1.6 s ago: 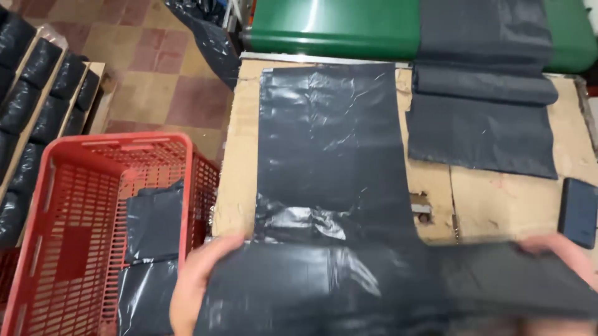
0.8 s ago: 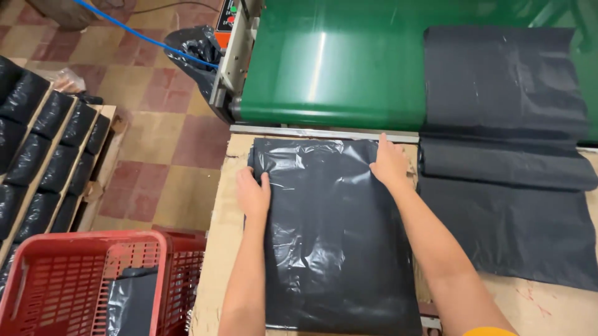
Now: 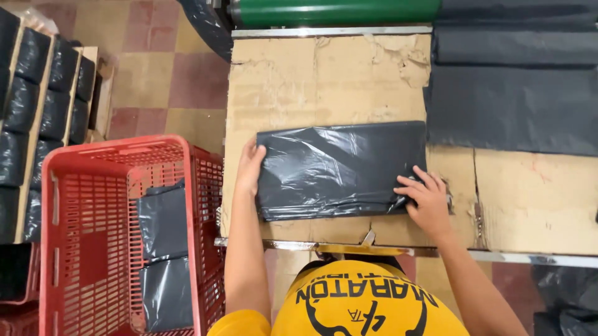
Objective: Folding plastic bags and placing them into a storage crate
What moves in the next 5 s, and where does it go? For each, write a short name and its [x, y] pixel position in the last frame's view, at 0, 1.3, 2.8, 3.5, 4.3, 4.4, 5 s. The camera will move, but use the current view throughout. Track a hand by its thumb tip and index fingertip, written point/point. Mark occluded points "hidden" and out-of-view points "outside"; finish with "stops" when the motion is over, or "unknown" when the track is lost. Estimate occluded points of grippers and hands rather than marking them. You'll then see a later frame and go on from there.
black plastic bag stack: [341, 171] [325, 187] [318, 185] stops
black plastic bag stack: [516, 75] [517, 60] [562, 94] [537, 208] [460, 139] [460, 140] [482, 161]
left hand: [264, 147]/[254, 139] [302, 167]/[284, 159] [489, 232]/[468, 186] outside/[469, 320] [410, 85]/[396, 86] [409, 86]/[396, 87] [387, 103]/[416, 109]
right hand: [407, 200]/[396, 191] [522, 152]/[534, 147] outside outside [542, 72]/[557, 64] [541, 64]/[564, 36] [579, 129]/[580, 122]

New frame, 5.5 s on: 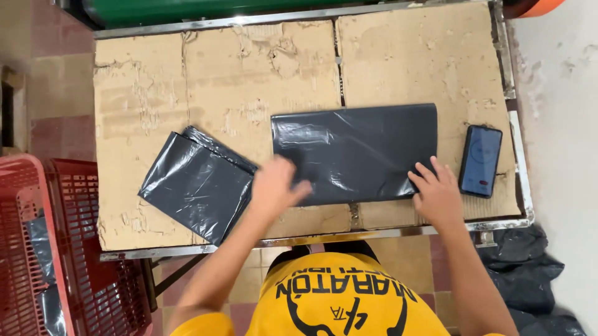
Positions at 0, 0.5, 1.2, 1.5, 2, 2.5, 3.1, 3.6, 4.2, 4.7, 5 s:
black plastic bag stack: [355, 154] [380, 175] [411, 179] [350, 152] [212, 179] [220, 178] outside [57, 327] hidden hidden hidden
left hand: [305, 189]/[290, 170] [377, 187]/[363, 190] [385, 157]/[377, 151] [279, 180]/[263, 182] [178, 162]/[162, 154] [161, 179]/[149, 164] outside [10, 302]/outside [191, 77]/[193, 77] [186, 10]/[205, 21] [175, 29]/[189, 40]
right hand: [415, 194]/[409, 174] [356, 230]/[350, 213] [411, 218]/[411, 205] [360, 174]/[358, 165] [223, 207]/[236, 192] [226, 174]/[221, 143] [19, 319]/[12, 306] [41, 301]/[26, 295] [345, 82]/[340, 82] [366, 4]/[351, 12] [362, 30]/[362, 35]

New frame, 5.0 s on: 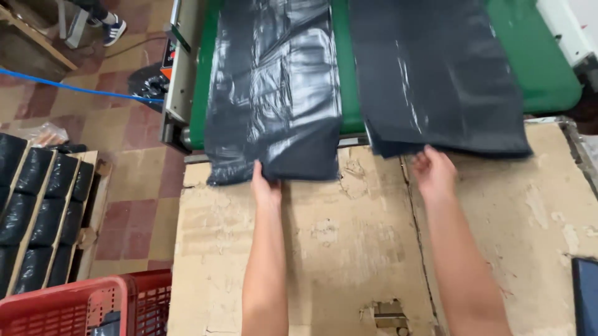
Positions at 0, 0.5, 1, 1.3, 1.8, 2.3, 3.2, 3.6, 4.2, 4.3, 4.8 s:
black plastic bag stack: [274, 89] outside [234, 293] [256, 244] [251, 238] [255, 290] outside [286, 316] [253, 320] stops
black plastic bag stack: [435, 75] [450, 143] [450, 143] [450, 143] [450, 143] [450, 143] [450, 143] [450, 143] [438, 151] [440, 149] [464, 179]
left hand: [253, 157]/[262, 161] outside [230, 245]/[219, 230] [289, 254]/[279, 234] [252, 214]/[270, 212] [184, 234]/[190, 229] outside [238, 312]/[231, 311] [444, 294]/[435, 271] [459, 292]/[445, 256] [370, 292]/[373, 282]
right hand: [429, 150]/[429, 154] outside [353, 229]/[344, 220] [327, 179]/[344, 175] [298, 166]/[307, 153] [345, 319]/[326, 306] outside [378, 327]/[380, 330] [517, 215]/[528, 210] [519, 209]/[524, 200] outside

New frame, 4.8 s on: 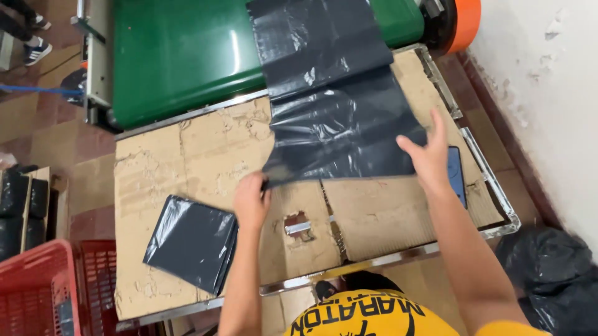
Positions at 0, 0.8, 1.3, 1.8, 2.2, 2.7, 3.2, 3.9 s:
black plastic bag stack: [335, 98] [331, 182] [331, 176] [330, 173] [331, 202] [332, 198] [374, 208] [384, 235]
left hand: [269, 192]/[267, 182] [211, 154]/[217, 148] [254, 128]/[250, 128] [268, 136]/[290, 141] [245, 175]/[255, 178] [294, 249]/[292, 249] [330, 167]/[331, 189] [339, 213]/[337, 212]
right hand: [396, 140]/[428, 114] [399, 136]/[418, 120] [350, 97]/[355, 72] [351, 105]/[351, 94] [387, 208]/[377, 206] [330, 256]/[317, 225] [388, 247]/[379, 238] [405, 242]/[420, 216]

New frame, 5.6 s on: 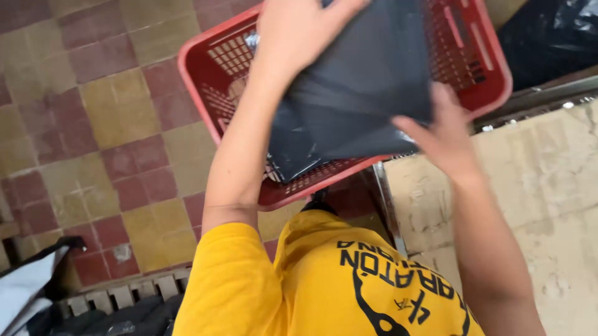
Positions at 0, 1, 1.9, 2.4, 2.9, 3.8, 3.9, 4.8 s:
black plastic bag stack: [360, 79] [294, 116] hidden hidden hidden hidden hidden [294, 124]
black plastic bag stack: hidden hidden outside outside outside outside outside [547, 252]
right hand: [398, 122]/[417, 92] [282, 158]/[286, 154] [494, 322]/[494, 327] outside outside outside outside [463, 319]/[463, 315]

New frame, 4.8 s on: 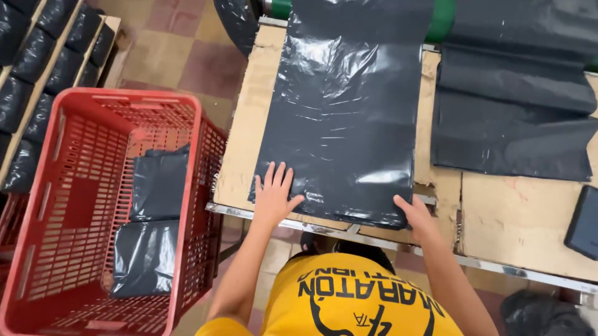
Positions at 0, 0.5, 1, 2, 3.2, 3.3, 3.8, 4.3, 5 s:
black plastic bag stack: [346, 112] [346, 111] [372, 190] [359, 109] [350, 135] [350, 136] [361, 178] [344, 169] [362, 159]
black plastic bag stack: [516, 84] [516, 84] [516, 84] [516, 84] [516, 84] [516, 84] [516, 84] [516, 84] [525, 92]
left hand: [303, 197]/[292, 171] [281, 211]/[274, 188] [227, 304]/[240, 275] [300, 65]/[287, 48] [307, 170]/[294, 139] [295, 195]/[297, 165] [334, 162]/[336, 172] [304, 155]/[295, 153] [470, 177]/[466, 138]
right hand: [393, 196]/[398, 192] [392, 187]/[409, 154] [541, 290]/[520, 271] [395, 57]/[417, 45] [401, 194]/[394, 168] [371, 182]/[362, 159] [352, 228]/[351, 232] [439, 192]/[425, 195] outside

